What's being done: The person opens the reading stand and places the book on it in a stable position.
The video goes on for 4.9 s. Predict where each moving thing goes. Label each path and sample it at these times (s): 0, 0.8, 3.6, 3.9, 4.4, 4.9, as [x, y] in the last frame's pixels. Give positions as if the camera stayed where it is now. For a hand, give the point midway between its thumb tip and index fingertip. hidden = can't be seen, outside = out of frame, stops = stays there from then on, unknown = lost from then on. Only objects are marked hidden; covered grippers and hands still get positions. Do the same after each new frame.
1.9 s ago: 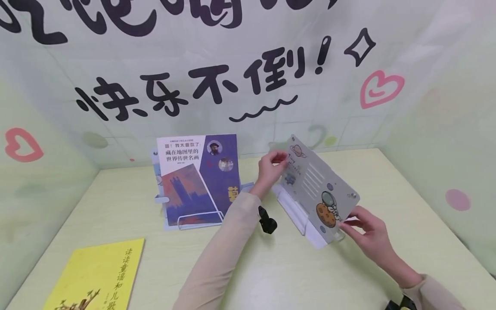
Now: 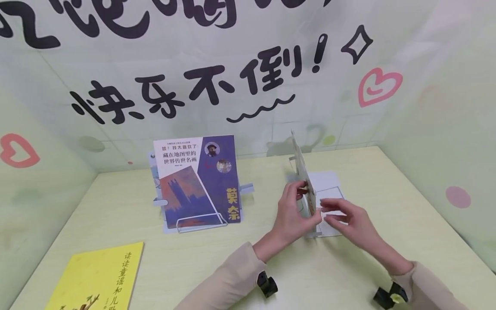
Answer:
white space-themed reading stand: [307, 185] [309, 185] [340, 182] [338, 185] [340, 184] [335, 183]
left hand: [306, 196] [309, 196] [332, 180] [307, 156] [314, 154] [302, 153]
right hand: [315, 211] [325, 207] unknown

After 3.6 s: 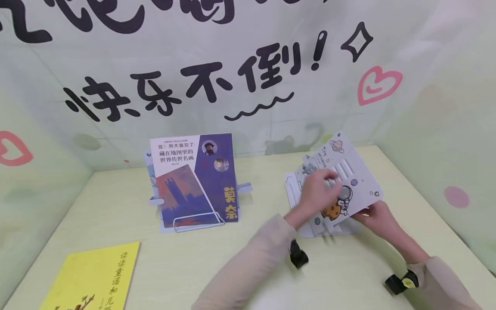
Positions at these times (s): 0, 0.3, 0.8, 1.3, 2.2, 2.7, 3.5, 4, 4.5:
white space-themed reading stand: [339, 182] [336, 185] [338, 184] [334, 182] [318, 177] [310, 174] [305, 171] stops
left hand: [331, 179] [306, 155] [313, 153] [301, 152] [274, 163] [266, 167] [261, 167] [256, 168] [221, 185]

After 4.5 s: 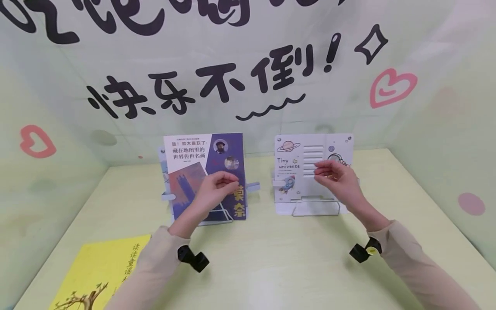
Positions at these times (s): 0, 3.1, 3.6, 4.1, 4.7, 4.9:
yellow children's book: [98, 288] [88, 301] [100, 273] [137, 239] [201, 198] [221, 191]
right hand: [308, 172] [118, 287] [132, 249] [170, 211] [233, 178] [252, 172]

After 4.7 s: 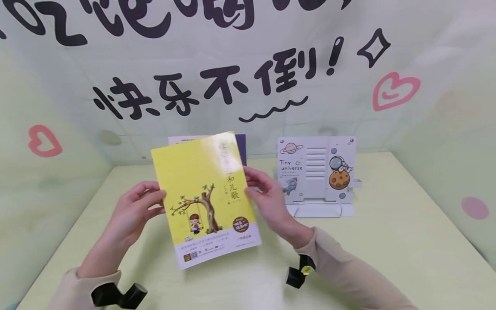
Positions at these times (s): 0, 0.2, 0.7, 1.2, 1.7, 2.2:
yellow children's book: [205, 199] [225, 192] [264, 175] [307, 156] [328, 154] [323, 162]
left hand: [160, 190] [179, 181] [220, 165] [261, 148] [284, 143] [285, 150]
right hand: [237, 179] [255, 173] [297, 162] [338, 146] [357, 144] [350, 152]

